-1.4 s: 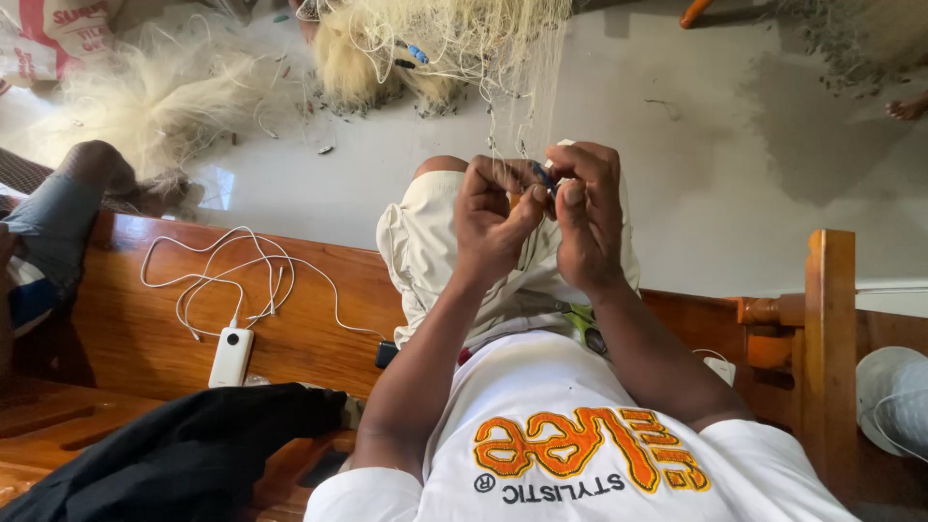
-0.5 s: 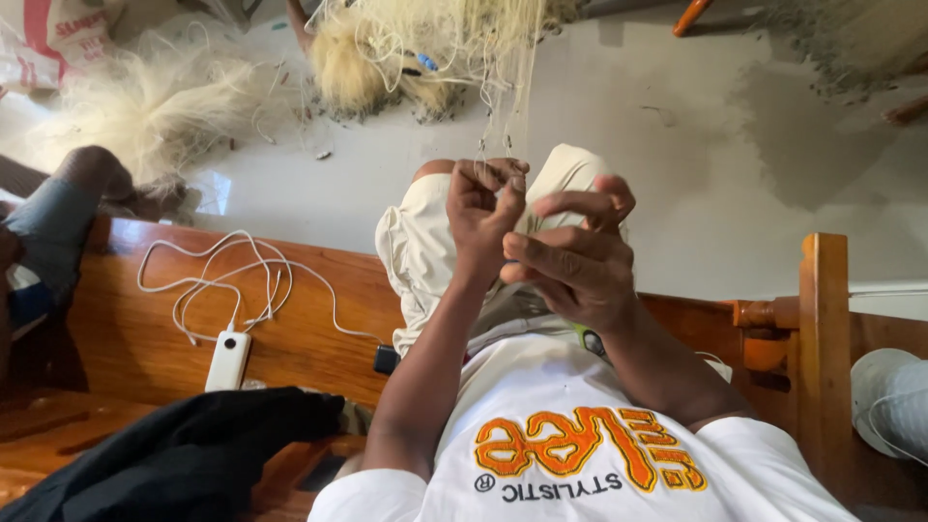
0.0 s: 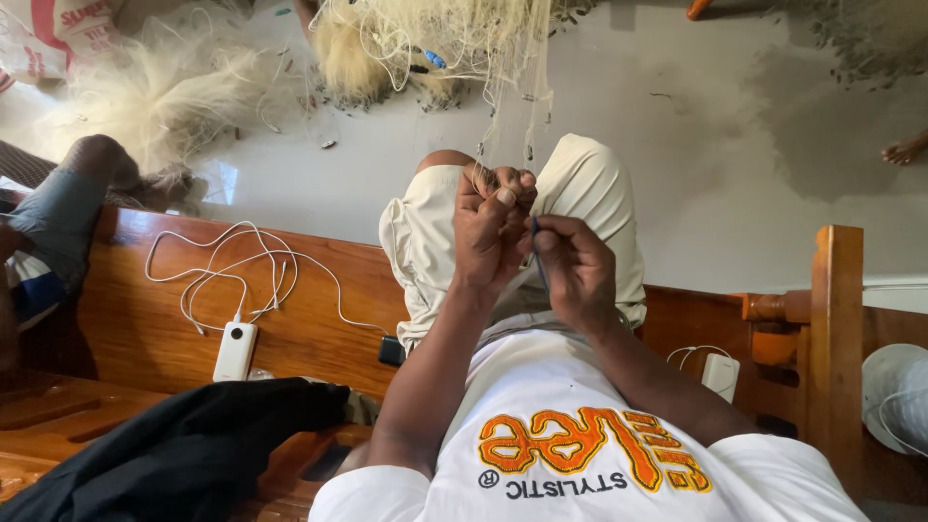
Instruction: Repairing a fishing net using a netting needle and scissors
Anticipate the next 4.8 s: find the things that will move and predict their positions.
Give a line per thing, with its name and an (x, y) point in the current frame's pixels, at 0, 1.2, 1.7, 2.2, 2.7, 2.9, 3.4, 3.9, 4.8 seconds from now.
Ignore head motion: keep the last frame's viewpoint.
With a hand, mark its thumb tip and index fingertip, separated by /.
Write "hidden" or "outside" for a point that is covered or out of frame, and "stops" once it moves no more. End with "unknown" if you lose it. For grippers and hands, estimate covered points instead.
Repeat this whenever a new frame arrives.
blue netting needle: (538, 246) (652, 243) (537, 215) (569, 200) (494, 422) (498, 348) (506, 209) (483, 194) (669, 261)
pale nylon fishing net with sinkers: (508, 70) (491, 71) (505, 72) (492, 70) (479, 80) (479, 81) (480, 81) (484, 77) (504, 92)
left hand: (513, 191)/(490, 195) (505, 183)/(483, 197) (519, 202)/(494, 213) (493, 206)/(472, 217) (489, 231)/(463, 221) (457, 211)/(453, 223) (465, 209)/(461, 221) (474, 205)/(469, 215) (476, 220)/(469, 229)
right hand: (543, 236)/(533, 223) (643, 247)/(599, 239) (521, 220)/(510, 243) (568, 211)/(545, 201) (516, 409)/(489, 405) (560, 290)/(541, 256) (516, 207)/(506, 196) (478, 204)/(470, 176) (654, 288)/(648, 260)

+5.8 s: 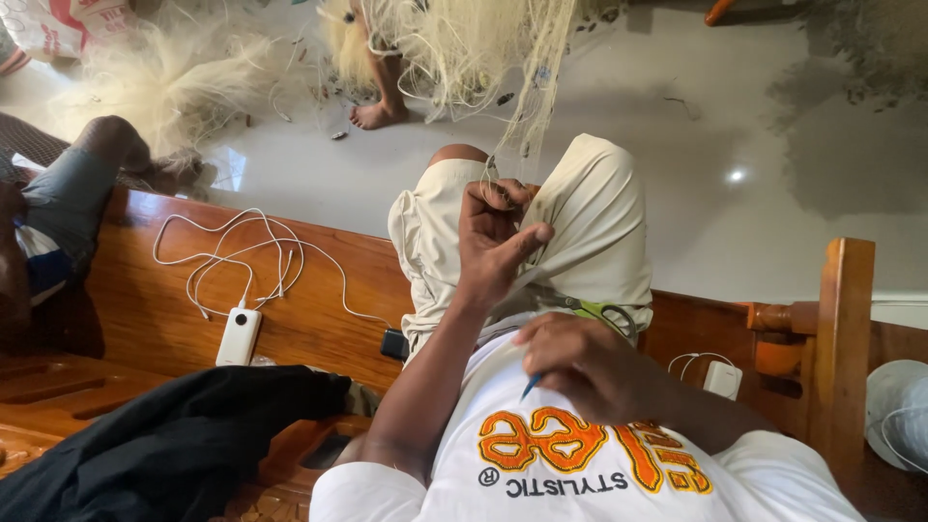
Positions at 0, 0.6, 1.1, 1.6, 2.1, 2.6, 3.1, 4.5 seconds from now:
blue netting needle: (532, 383) (535, 200) (538, 196) (549, 194) (612, 187) (561, 255) (552, 196) (521, 189)
pale nylon fishing net with sinkers: (532, 75) (533, 81) (545, 82) (549, 78) (531, 83) (520, 80) (492, 81) (504, 75)
left hand: (559, 231)/(503, 208) (497, 195)/(488, 209) (506, 197)/(498, 209) (523, 196)/(512, 207) (499, 195)/(492, 210) (522, 182)/(496, 208) (489, 199)/(473, 197) (495, 188)/(495, 180)
right hand: (537, 383)/(523, 369) (550, 201)/(543, 192) (545, 193)/(540, 191) (537, 198)/(534, 176) (587, 200)/(593, 178) (540, 253)/(526, 252) (571, 197)/(547, 170) (508, 205)/(503, 190)

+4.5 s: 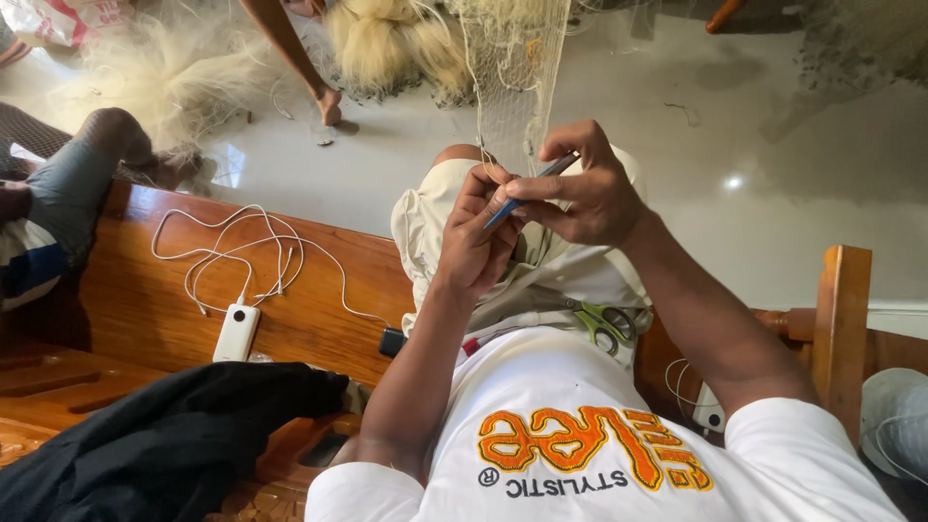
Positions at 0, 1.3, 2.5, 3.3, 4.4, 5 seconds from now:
blue netting needle: (529, 190) (545, 185) (543, 188) (571, 213) (586, 191) (542, 268)
pale nylon fishing net with sinkers: (515, 75) (521, 78) (538, 80) (533, 84) (523, 88) (515, 80)
left hand: (502, 189)/(502, 180) (496, 177)/(492, 185) (505, 190)/(499, 196) (523, 200)/(494, 201) (525, 218)/(504, 217) (524, 202)/(502, 208)
right hand: (516, 205)/(511, 190) (561, 181)/(555, 173) (542, 189)/(534, 161) (546, 221)/(554, 225) (539, 187)/(522, 186) (517, 303)/(513, 258)

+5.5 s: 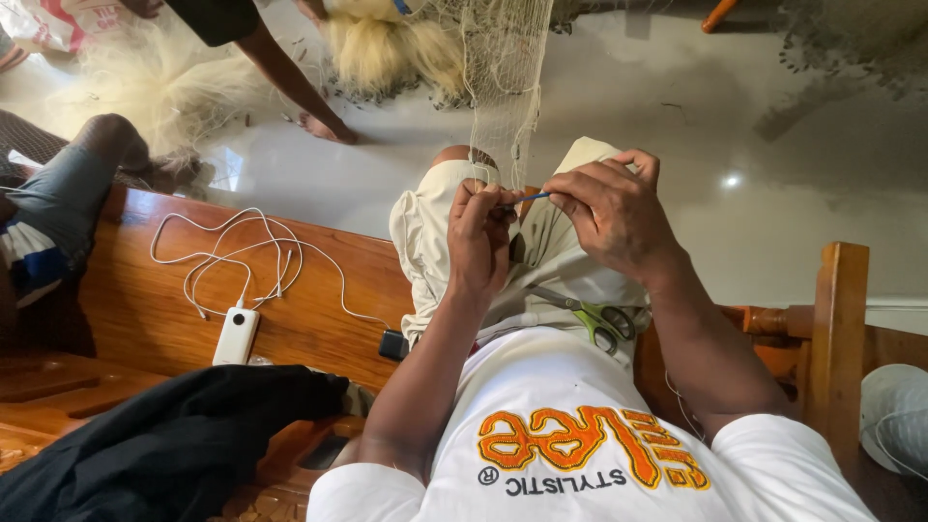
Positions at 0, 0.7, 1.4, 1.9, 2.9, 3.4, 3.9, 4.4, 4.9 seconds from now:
blue netting needle: (539, 196) (542, 191) (641, 149) (714, 245) (557, 337) (556, 200) (554, 202) (549, 211) (545, 214)
pale nylon fishing net with sinkers: (506, 75) (525, 75) (538, 78) (540, 82) (563, 80) (546, 83) stops
left hand: (496, 190)/(487, 199) (496, 181)/(498, 189) (513, 188)/(516, 198) (537, 213)/(506, 215) (547, 217)/(530, 221) (509, 200)/(509, 214) (511, 205)/(513, 217) (511, 212)/(509, 225) (510, 215)/(508, 228)
right hand: (551, 194)/(547, 191) (538, 201)/(547, 172) (659, 146)/(650, 135) (693, 265)/(700, 238) (562, 348)/(526, 326) (574, 192)/(567, 187) (571, 198)/(566, 196) (565, 205)/(561, 203) (550, 215)/(550, 209)

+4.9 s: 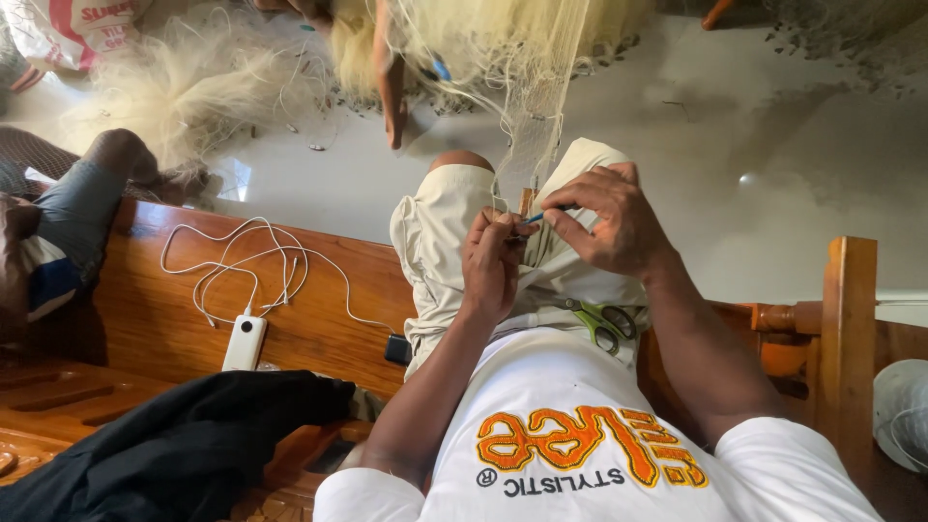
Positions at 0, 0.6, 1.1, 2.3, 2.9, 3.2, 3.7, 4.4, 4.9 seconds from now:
blue netting needle: (539, 216) (517, 223) (601, 183) (552, 240) (534, 239) (515, 231) (516, 224) (524, 235) (525, 246)
green-handled scissors: (594, 318) (594, 318) (594, 318) (594, 318) (594, 318) (586, 312) (588, 309) (602, 212) (603, 217)
pale nylon fishing net with sinkers: (539, 84) (510, 76) (484, 64) (521, 68) (538, 69) (527, 64) (520, 67) (530, 67) (538, 70)
left hand: (506, 217)/(505, 230) (507, 207)/(507, 216) (492, 185)/(481, 199) (530, 221)/(495, 212) (515, 210)/(521, 215) (495, 199)/(492, 205) (503, 197)/(496, 201) (511, 202)/(502, 206) (508, 214)/(502, 216)
right hand: (544, 217)/(543, 210) (517, 224)/(514, 205) (595, 194)/(593, 186) (572, 236)/(555, 267) (573, 237)/(591, 209) (604, 323)/(603, 305) (609, 332)/(594, 300) (623, 242)/(620, 196) (627, 246)/(623, 201)

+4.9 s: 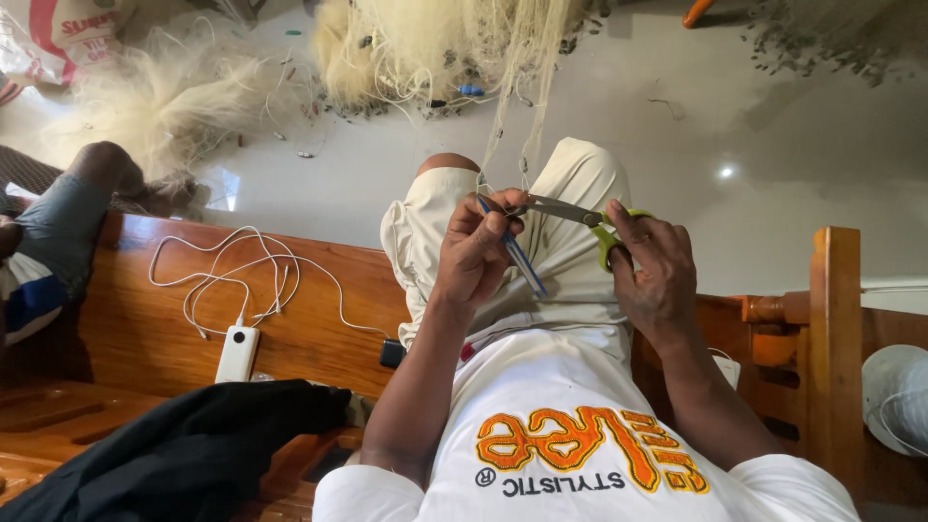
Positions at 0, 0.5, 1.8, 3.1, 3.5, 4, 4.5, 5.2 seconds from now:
blue netting needle: (515, 249) (517, 250) (506, 230) (597, 121) (565, 122) (517, 175) (518, 185) (694, 161)
green-handled scissors: (592, 219) (595, 223) (599, 251) (575, 289) stops
pale nylon fishing net with sinkers: (522, 75) (531, 78) (503, 69) (507, 42) (532, 44) outside outside outside
left hand: (498, 219)/(491, 221) (499, 215)/(494, 217) (481, 183)/(482, 190) (516, 151)/(514, 126) (546, 174)/(540, 166) (467, 126)/(472, 136) (468, 133)/(467, 137) (463, 147)/(466, 160)
right hand: (616, 247)/(611, 203) (619, 248)/(613, 205) (612, 280)/(614, 237) (599, 115)/(590, 110) (566, 123)/(562, 119) (522, 191)/(516, 174) (520, 199)/(515, 194) (665, 156)/(660, 164)

